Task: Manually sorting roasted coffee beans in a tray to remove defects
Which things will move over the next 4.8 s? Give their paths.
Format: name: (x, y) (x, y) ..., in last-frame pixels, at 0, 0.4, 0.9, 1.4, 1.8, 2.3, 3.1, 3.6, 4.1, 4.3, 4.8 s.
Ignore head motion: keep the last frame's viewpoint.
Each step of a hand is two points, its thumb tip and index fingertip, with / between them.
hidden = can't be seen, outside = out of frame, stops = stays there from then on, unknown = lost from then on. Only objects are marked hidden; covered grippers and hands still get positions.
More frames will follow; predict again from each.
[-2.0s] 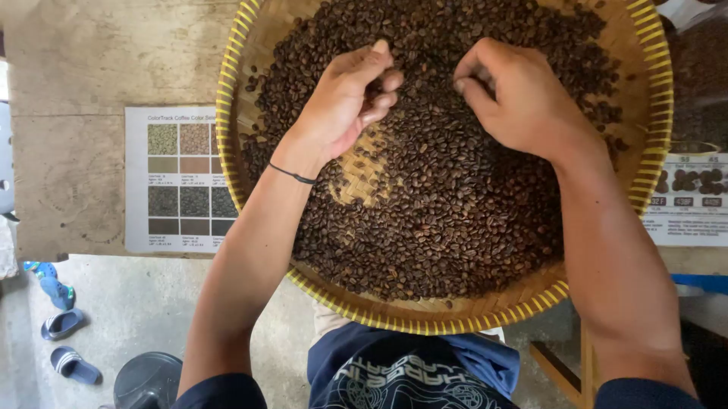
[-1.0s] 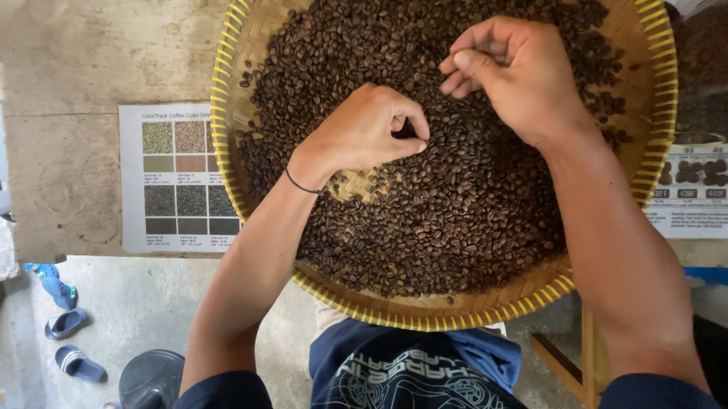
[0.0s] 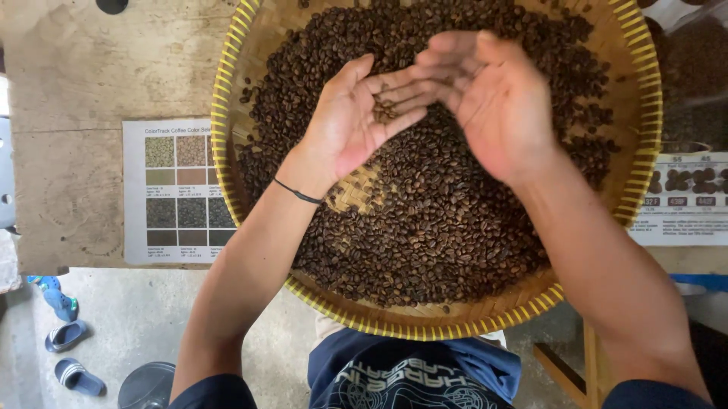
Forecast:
small handful of defective coffee beans: (384, 110) (392, 108) (431, 117) (439, 115) hidden hidden hidden hidden hidden hidden hidden
left hand: (367, 59)/(426, 77) (372, 62)/(409, 78) (413, 91)/(472, 67) (410, 120)/(470, 63) (444, 104)/(453, 60) (479, 167)/(478, 96) (432, 145)/(451, 102) (393, 115)/(400, 107) (377, 102)/(378, 94) (367, 74)/(370, 66) (363, 67)/(351, 22)
right hand: (477, 44)/(435, 44) (488, 52)/(453, 53) (455, 77)/(406, 79) (437, 92)/(434, 89) (559, 1)/(533, 106) outside (545, 88)/(549, 31) (418, 138)/(422, 92) (396, 168)/(409, 161) (399, 162)/(422, 160) (449, 120)/(441, 115)

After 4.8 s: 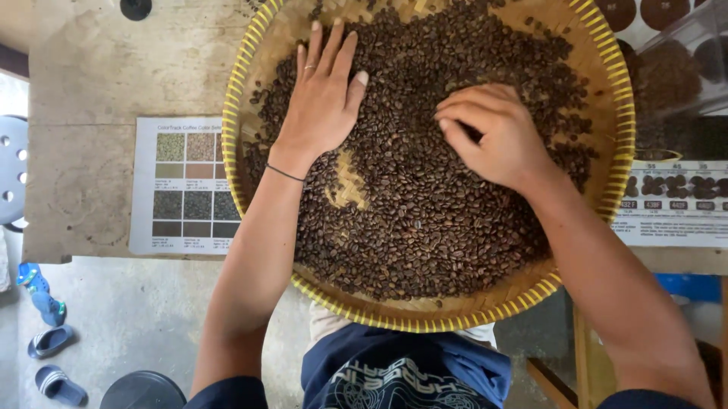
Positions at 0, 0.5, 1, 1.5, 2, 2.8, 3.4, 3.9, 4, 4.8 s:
left hand: (365, 74)/(355, 33) (401, 111)/(375, 45) (382, 148)/(380, 143) (381, 149)/(380, 144) (381, 148)/(375, 144) (381, 128)/(375, 131) (402, 127)/(398, 126) (418, 121)/(408, 127) (418, 122)/(415, 125) (412, 144)/(406, 142)
right hand: (442, 123)/(435, 119) (451, 131)/(448, 110) (430, 147)/(428, 143) (408, 145)/(401, 134) (401, 147)/(398, 135) (419, 128)/(418, 124) (425, 110)/(427, 103) (415, 122)/(411, 114) (425, 116)/(419, 113) (449, 112)/(430, 127)

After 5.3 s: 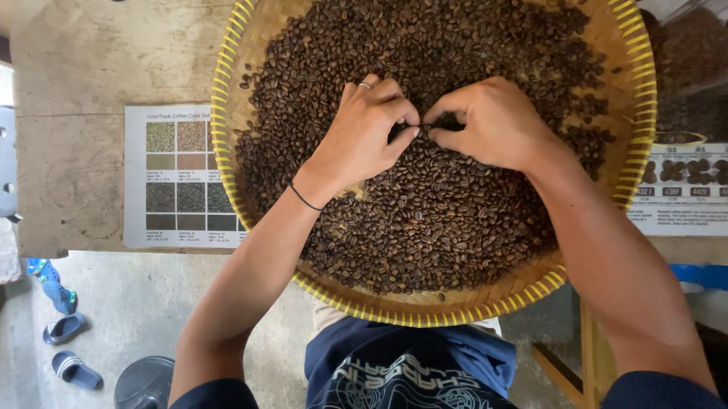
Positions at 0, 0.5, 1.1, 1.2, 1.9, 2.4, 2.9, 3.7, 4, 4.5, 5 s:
left hand: (418, 130)/(412, 127) (416, 96)/(401, 104) (466, 118)/(455, 101) (463, 120)/(458, 106) (457, 163)/(486, 122) (492, 178)/(498, 171) (495, 177)/(491, 171) (458, 111)/(449, 105) (427, 132)/(432, 79) (371, 123)/(378, 124) (365, 162)/(365, 158)
right hand: (433, 133)/(427, 124) (476, 74)/(477, 89) (444, 82)/(457, 113) (444, 73)/(469, 111) (474, 52)/(501, 92) (461, 58)/(494, 97) (460, 60)/(494, 96) (450, 70)/(465, 109) (442, 80)/(480, 114) (430, 98)/(447, 112) (417, 120)/(429, 101)

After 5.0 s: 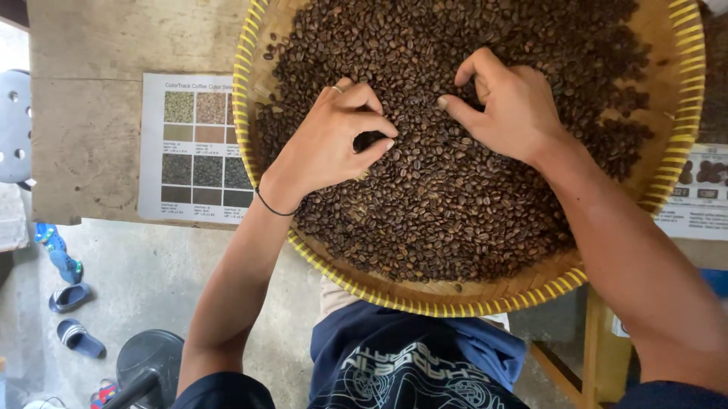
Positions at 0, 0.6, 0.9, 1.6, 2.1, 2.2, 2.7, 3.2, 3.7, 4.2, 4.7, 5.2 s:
small handful of defective coffee beans: hidden hidden hidden hidden (464, 120) (464, 120) (464, 118) (463, 117) (449, 130) hidden hidden hidden
left hand: (393, 142)/(393, 138) (382, 116)/(373, 115) (358, 94)/(355, 95) (404, 95)/(393, 97) (441, 107)/(446, 95) (420, 123)/(423, 113) (383, 162)/(382, 157) (379, 135)/(381, 136) (429, 122)/(443, 106) (427, 118)/(383, 47) (503, 152)/(492, 78) (494, 164)/(505, 108)
right hand: (448, 103)/(462, 83) (427, 127)/(420, 122) (424, 133)/(417, 126) (454, 68)/(468, 96) (454, 86)/(452, 117) (454, 85)/(476, 123) (414, 154)/(401, 146) (450, 93)/(434, 94) (453, 84)/(413, 106) (528, 37)/(536, 75) (542, 30)/(538, 72) (548, 21)/(520, 89)

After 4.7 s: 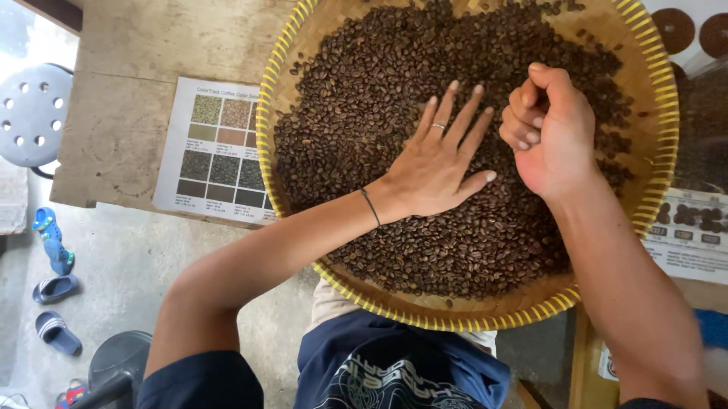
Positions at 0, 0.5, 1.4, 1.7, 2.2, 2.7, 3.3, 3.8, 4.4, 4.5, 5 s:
left hand: (498, 175)/(491, 109) (489, 186)/(502, 137) (482, 188)/(512, 134) (483, 182)/(510, 129) (472, 192)/(489, 142) (425, 186)/(444, 168) (373, 152)/(388, 144) (309, 96)/(315, 82) (312, 96)/(317, 87) (305, 91)/(309, 70) (334, 112)/(336, 105)
right hand: (536, 71)/(531, 106) (541, 63)/(515, 119) (684, 100)/(676, 146) outside (493, 115)/(476, 81) (429, 128)/(420, 116) (434, 134)/(424, 124) (342, 93)/(330, 74) (350, 101)/(346, 89) (363, 105)/(357, 93) (407, 117)/(405, 116)

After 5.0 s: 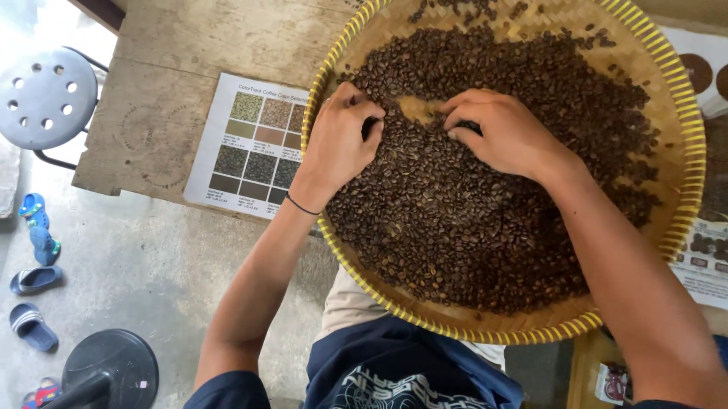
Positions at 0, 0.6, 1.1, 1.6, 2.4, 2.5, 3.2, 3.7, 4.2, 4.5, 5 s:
left hand: (380, 122)/(382, 115) (377, 109)/(377, 107) (472, 130)/(470, 124) (435, 143)/(444, 136) (463, 129)/(461, 125) (466, 131)/(460, 127) (460, 123)/(453, 124) (418, 129)/(416, 130) (365, 181)/(366, 175) (362, 182)/(364, 177) (356, 180)/(364, 174)
right hand: (454, 132)/(451, 131) (485, 101)/(482, 96) (470, 116)/(463, 119) (488, 93)/(497, 122) (473, 107)/(454, 127) (474, 109)/(455, 126) (463, 118)/(450, 131) (448, 132)/(449, 138) (415, 178)/(408, 171) (413, 175)/(402, 167) (425, 156)/(412, 156)

